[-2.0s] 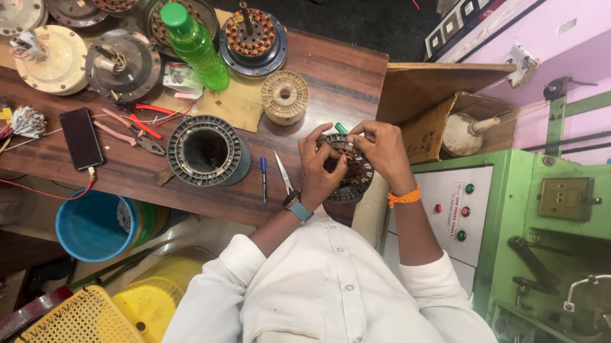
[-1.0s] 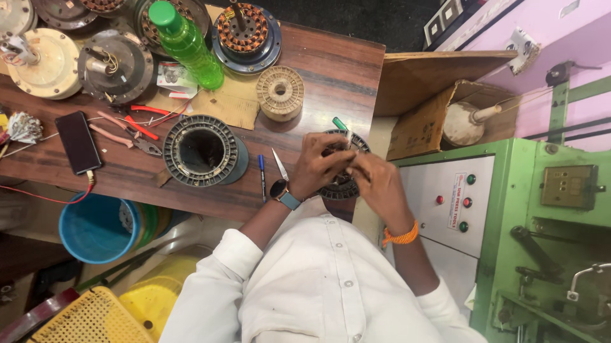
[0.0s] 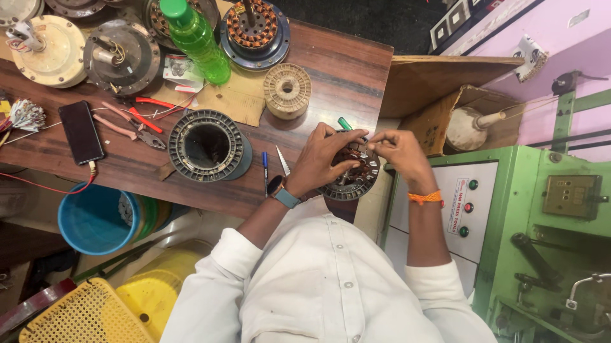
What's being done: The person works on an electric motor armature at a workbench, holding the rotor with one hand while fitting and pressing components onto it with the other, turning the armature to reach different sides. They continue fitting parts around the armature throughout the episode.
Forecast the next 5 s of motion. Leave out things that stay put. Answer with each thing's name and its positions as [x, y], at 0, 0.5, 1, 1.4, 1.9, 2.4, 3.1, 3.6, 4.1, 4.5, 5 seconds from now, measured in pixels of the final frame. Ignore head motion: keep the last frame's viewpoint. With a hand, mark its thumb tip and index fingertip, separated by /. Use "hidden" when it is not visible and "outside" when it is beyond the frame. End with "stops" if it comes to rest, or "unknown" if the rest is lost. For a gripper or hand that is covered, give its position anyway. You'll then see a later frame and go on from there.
left hand: [356, 164]/[362, 130] [351, 163]/[361, 149] [349, 163]/[342, 159] [349, 155]/[343, 157] [358, 165]/[368, 143] [357, 163]/[365, 149] [353, 161]/[344, 158] [351, 157]/[342, 158] [354, 161]/[350, 148] [358, 168]/[361, 137] [354, 171]/[362, 148]
right hand: [369, 146]/[369, 146] [358, 170]/[359, 164] [360, 165]/[363, 163] [358, 137]/[358, 136] [379, 160]/[382, 160] [374, 163]/[372, 156] [364, 171]/[366, 166] [356, 139]/[355, 139] [361, 142]/[362, 142] [384, 159]/[382, 158] [355, 182]/[357, 179]

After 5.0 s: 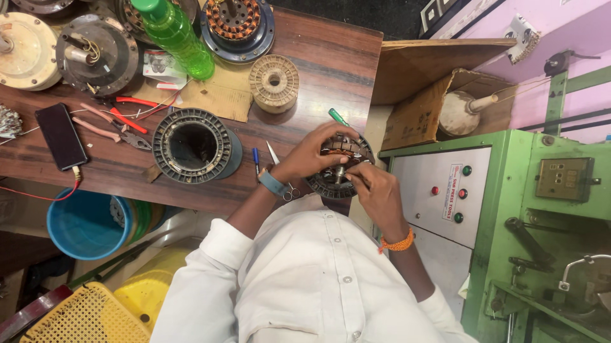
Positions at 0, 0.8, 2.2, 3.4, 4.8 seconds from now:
left hand: [348, 164]/[355, 140] [344, 154]/[335, 154] [348, 162]/[340, 160] [349, 168]/[353, 154] [349, 163]/[350, 139]
right hand: [349, 175]/[351, 171] [350, 130]/[352, 129] [362, 174]/[365, 169] [355, 171]/[360, 167] [369, 167]/[372, 161]

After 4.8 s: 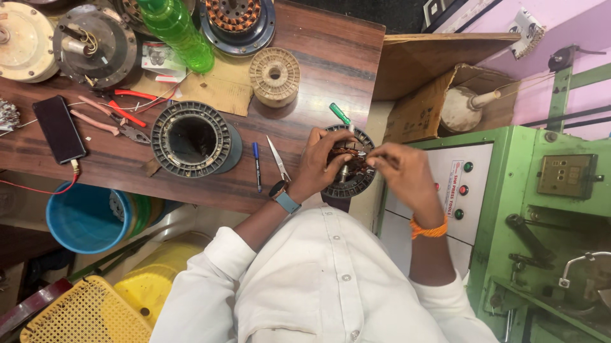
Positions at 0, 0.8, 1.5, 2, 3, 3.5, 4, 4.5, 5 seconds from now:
left hand: [349, 158]/[350, 134] [345, 155]/[336, 157] [359, 160]/[356, 128] [352, 155]/[359, 139] [341, 155]/[332, 156] [351, 160]/[341, 138] [351, 160]/[357, 142] [352, 159]/[360, 140] [350, 171]/[351, 164]
right hand: [370, 162]/[372, 156] [357, 137]/[361, 132] [373, 138]/[372, 137] [359, 159]/[362, 154] [361, 158]/[364, 154] [359, 140]/[359, 139] [365, 163]/[367, 161] [371, 161]/[372, 160] [352, 182]/[353, 176]

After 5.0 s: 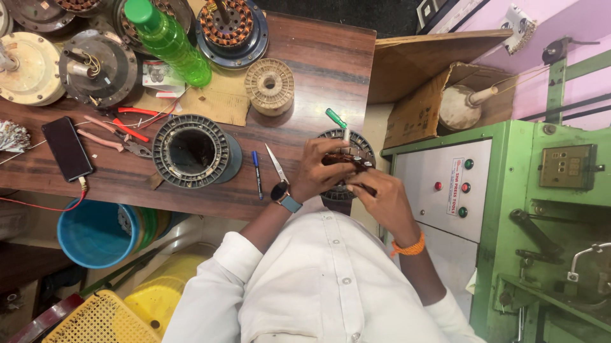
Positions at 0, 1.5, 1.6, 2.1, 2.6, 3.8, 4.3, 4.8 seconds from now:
left hand: [349, 174]/[350, 166] [349, 172]/[355, 161] [352, 177]/[352, 168] [346, 155]/[337, 158] [348, 156]/[355, 136] [348, 158]/[341, 159] [349, 153]/[339, 139] [348, 154]/[344, 122]
right hand: [352, 185]/[352, 179] [350, 178]/[353, 174] [349, 189]/[353, 184] [357, 130]/[359, 128] [378, 147]/[378, 145] [362, 149]/[361, 145] [360, 133]/[359, 131] [373, 144]/[371, 143]

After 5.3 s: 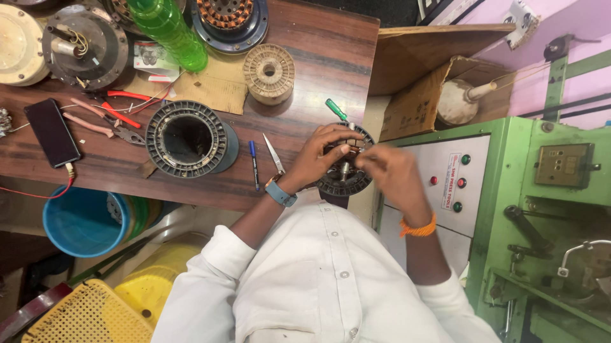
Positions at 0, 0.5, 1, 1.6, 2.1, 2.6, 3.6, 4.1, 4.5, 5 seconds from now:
left hand: [350, 149]/[359, 137] [359, 161]/[353, 143] [347, 146]/[336, 133] [345, 150]/[345, 106] [359, 171]/[363, 150] [353, 160]/[346, 161] [358, 155]/[355, 137] [358, 169]/[361, 142] [354, 154]/[346, 158] [350, 148]/[344, 148]
right hand: [362, 162]/[363, 156] [359, 189]/[360, 182] [357, 123]/[359, 118] [384, 149]/[384, 145] [360, 173]/[362, 167] [373, 166]/[379, 161] [380, 142]/[381, 139] [364, 171]/[364, 165] [374, 173]/[378, 167] [356, 118]/[359, 118]

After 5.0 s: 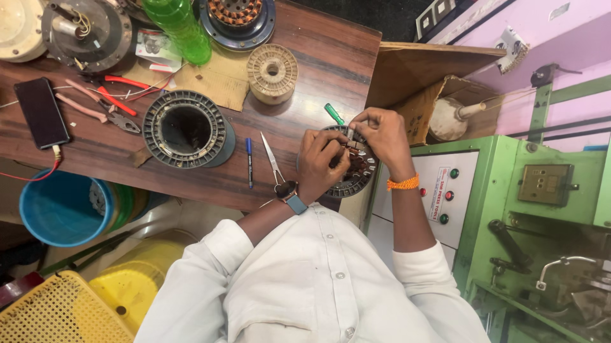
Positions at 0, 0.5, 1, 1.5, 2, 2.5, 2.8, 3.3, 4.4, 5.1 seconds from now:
copper-wound motor armature with steel shaft: [347, 153] [346, 157] [348, 158] [347, 155] [347, 158] [325, 144] [329, 143] stops
dark ribbed plastic spool: [339, 163] [339, 163] [339, 163] [339, 163] [339, 163] [321, 154] stops
left hand: [345, 152]/[340, 151] [344, 157]/[358, 141] [355, 176]/[360, 167] [348, 155]/[341, 155] [340, 166]/[340, 135] [317, 154]/[314, 116] [334, 141]/[336, 122] [331, 143]/[335, 124] [324, 137]/[317, 138] [327, 141]/[325, 125]
right hand: [353, 124]/[355, 124] [375, 163]/[378, 159] [355, 183]/[358, 176] [358, 142]/[359, 139] [359, 144]/[358, 145] [340, 124]/[339, 124] [349, 125]/[349, 124] [351, 127]/[352, 129] [327, 115]/[328, 116] [343, 119]/[342, 117]

